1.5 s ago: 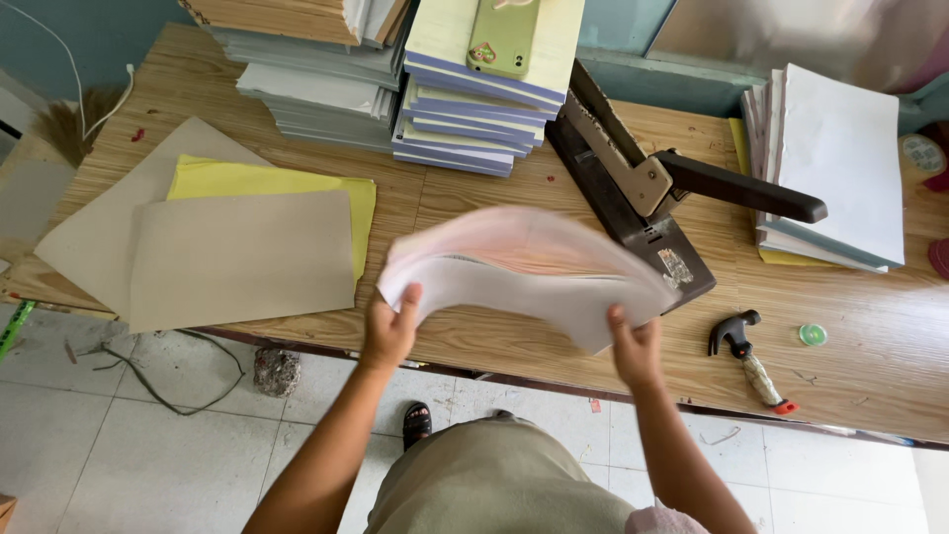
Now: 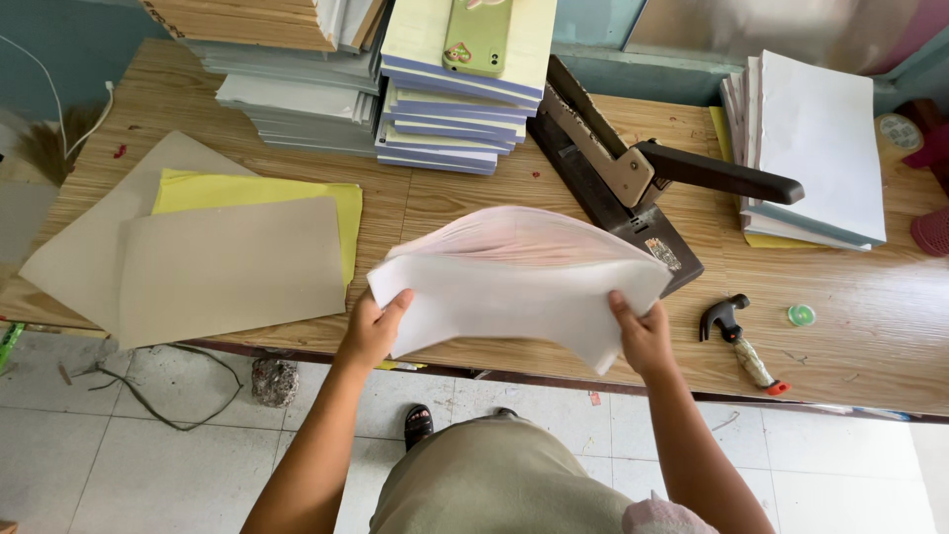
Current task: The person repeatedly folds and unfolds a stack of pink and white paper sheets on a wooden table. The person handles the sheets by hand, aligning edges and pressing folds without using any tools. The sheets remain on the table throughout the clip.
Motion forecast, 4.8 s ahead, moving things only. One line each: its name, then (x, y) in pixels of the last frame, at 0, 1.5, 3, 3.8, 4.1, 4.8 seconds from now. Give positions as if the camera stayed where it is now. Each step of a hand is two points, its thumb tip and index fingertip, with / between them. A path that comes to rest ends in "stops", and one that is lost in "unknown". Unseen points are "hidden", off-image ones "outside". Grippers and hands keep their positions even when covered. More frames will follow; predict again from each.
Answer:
stack of pink and white paper sheets: (516, 282) (525, 271) (508, 270) (533, 269) (587, 220) (535, 261)
left hand: (410, 288)/(412, 284) (431, 284)/(420, 254) (428, 273)/(410, 257) (520, 252)/(528, 234) (506, 232)/(506, 215) (493, 253)/(480, 235)
right hand: (607, 292)/(608, 293) (600, 296)/(614, 282) (589, 279)/(606, 258) (603, 263)/(636, 236) (632, 242)/(630, 228) (582, 247)/(590, 230)

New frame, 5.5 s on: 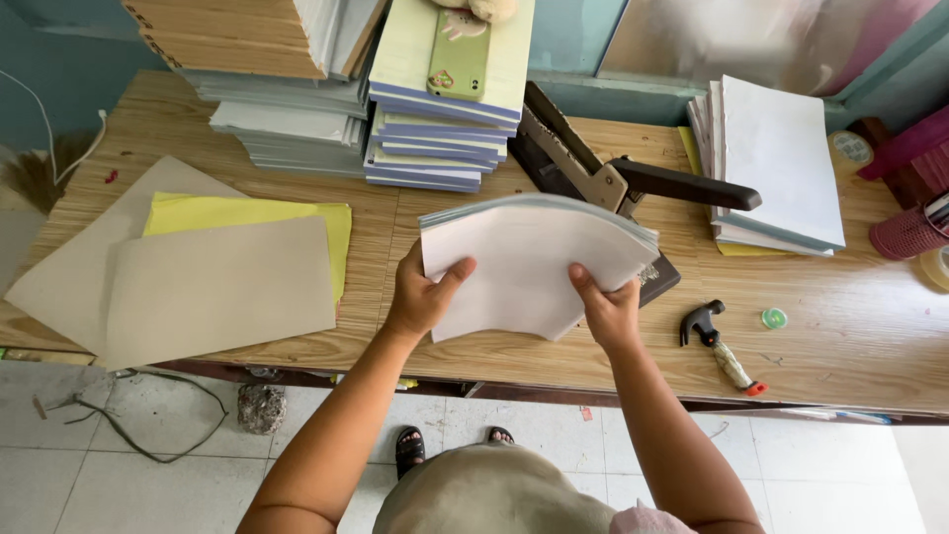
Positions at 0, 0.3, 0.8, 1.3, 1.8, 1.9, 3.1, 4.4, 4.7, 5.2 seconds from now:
stack of pink and white paper sheets: (531, 267) (537, 272) (536, 270) (517, 197) (517, 316) (513, 328) (511, 351) (494, 343) (502, 369) (490, 364)
left hand: (477, 262)/(461, 250) (491, 283)/(480, 274) (490, 262)/(481, 268) (512, 228)/(505, 215) (470, 340)/(458, 343) (470, 352)/(454, 354) (478, 326)/(476, 319) (483, 352)/(486, 305) (468, 365)/(494, 324) (461, 374)/(478, 328)
right hand: (572, 260)/(578, 254) (576, 267)/(582, 255) (560, 268)/(571, 247) (549, 305)/(551, 272) (566, 331)/(564, 329) (552, 346)/(556, 339) (532, 342)/(542, 329) (513, 379)/(506, 317) (523, 364)/(556, 315) (504, 367)/(539, 316)

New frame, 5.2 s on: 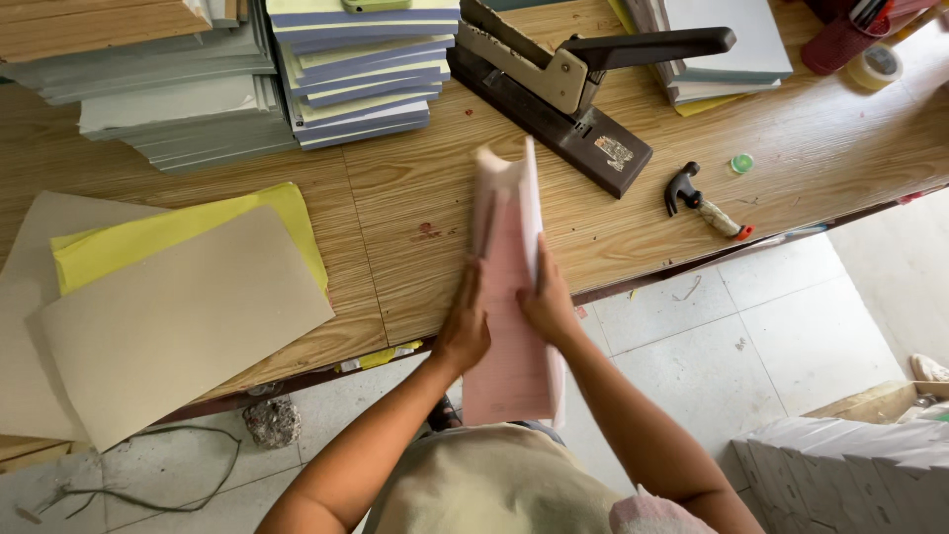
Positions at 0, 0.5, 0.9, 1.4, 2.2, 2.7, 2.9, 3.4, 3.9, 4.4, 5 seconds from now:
stack of pink and white paper sheets: (507, 294) (522, 296) (541, 182) (546, 179) (527, 172) (522, 159) (522, 157) (536, 160) (524, 154) (533, 163) (525, 176)
left hand: (481, 313)/(483, 263) (491, 278)/(466, 266) (475, 219)/(461, 197) (470, 170)/(455, 161) (448, 159)/(436, 159) (442, 154)/(432, 146) (445, 162)/(431, 143) (465, 183)/(472, 175) (476, 184)/(472, 156) (452, 189)/(450, 168) (451, 183)/(447, 163)
right hand: (521, 292)/(538, 230) (558, 279)/(565, 257) (578, 233)/(600, 195) (593, 166)/(589, 154) (581, 154)/(574, 165) (585, 137)/(576, 134) (581, 139)/(572, 136) (609, 131)/(594, 135) (573, 140)/(554, 149) (618, 127)/(597, 143) (600, 150)/(588, 170)

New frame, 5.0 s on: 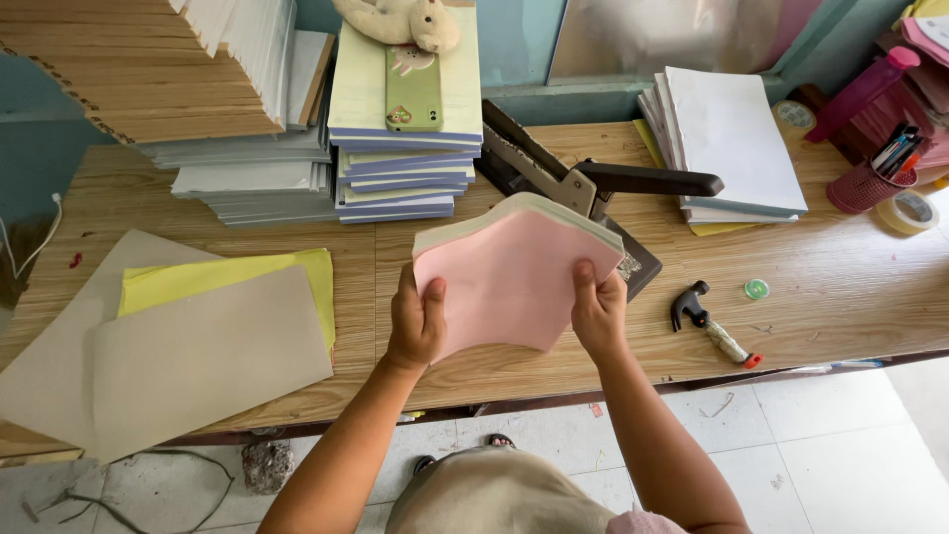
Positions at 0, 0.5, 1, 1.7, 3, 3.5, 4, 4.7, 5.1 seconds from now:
left hand: (437, 274)/(438, 257) (448, 280)/(434, 267) (461, 288)/(448, 280) (462, 285)/(452, 278) (459, 287)/(448, 284) (459, 286)/(447, 284) (460, 283)/(447, 282) (453, 280)/(444, 278) (450, 274)/(438, 273)
right hand: (583, 263)/(573, 278) (582, 264)/(573, 274) (589, 275)/(637, 234) (570, 303)/(635, 264) (674, 285)/(615, 263) (588, 265)/(596, 266) (592, 260)/(607, 254) (590, 282)/(606, 262) (574, 243)/(605, 240)

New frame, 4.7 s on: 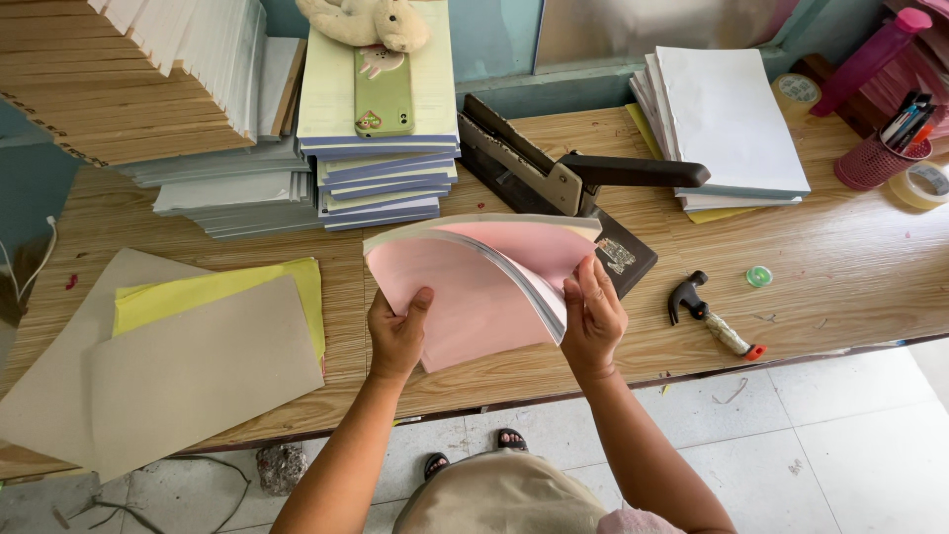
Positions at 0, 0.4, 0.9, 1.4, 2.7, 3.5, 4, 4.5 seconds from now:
stack of pink and white paper sheets: (482, 289) (471, 270) stops
right hand: (571, 283)/(585, 262) (551, 244)/(583, 239) (557, 235)/(569, 240) (555, 234)/(568, 236) (566, 218)/(577, 218) (558, 219)/(582, 216) (549, 240)/(544, 232) (543, 239)/(540, 235)

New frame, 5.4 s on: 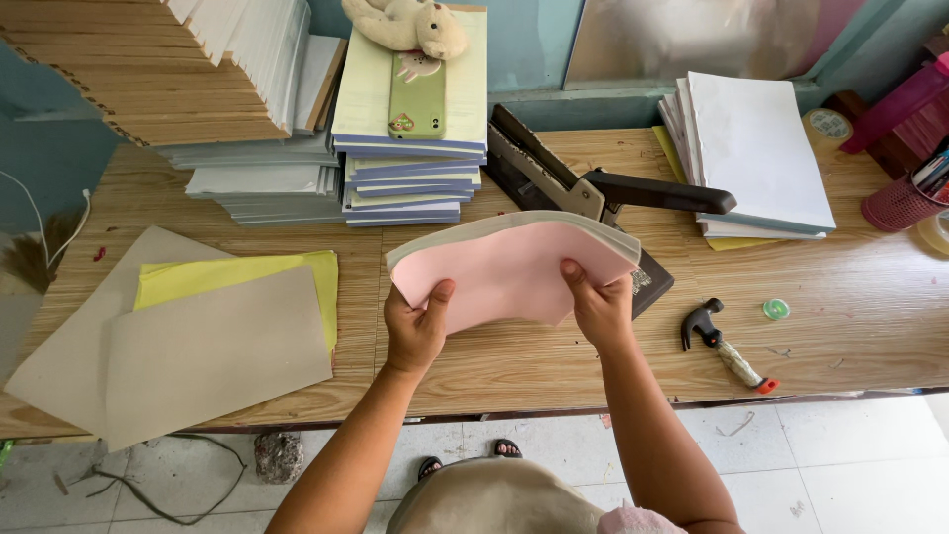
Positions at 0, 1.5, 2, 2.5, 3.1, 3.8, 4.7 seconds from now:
stack of pink and white paper sheets: (509, 273) (514, 277) (516, 288) (504, 285) (510, 325) (489, 368) (463, 423)
left hand: (454, 277)/(441, 271) (429, 286)/(428, 257) (453, 291)/(429, 254) (462, 311)/(441, 281) (459, 349)/(447, 340) (444, 370)/(442, 357) (431, 391)/(429, 378)
right hand: (562, 258)/(563, 247) (588, 282)/(574, 292) (569, 285)/(552, 297) (547, 286)/(546, 299) (547, 311)/(553, 316) (519, 379)/(528, 354) (513, 438)/(512, 390)

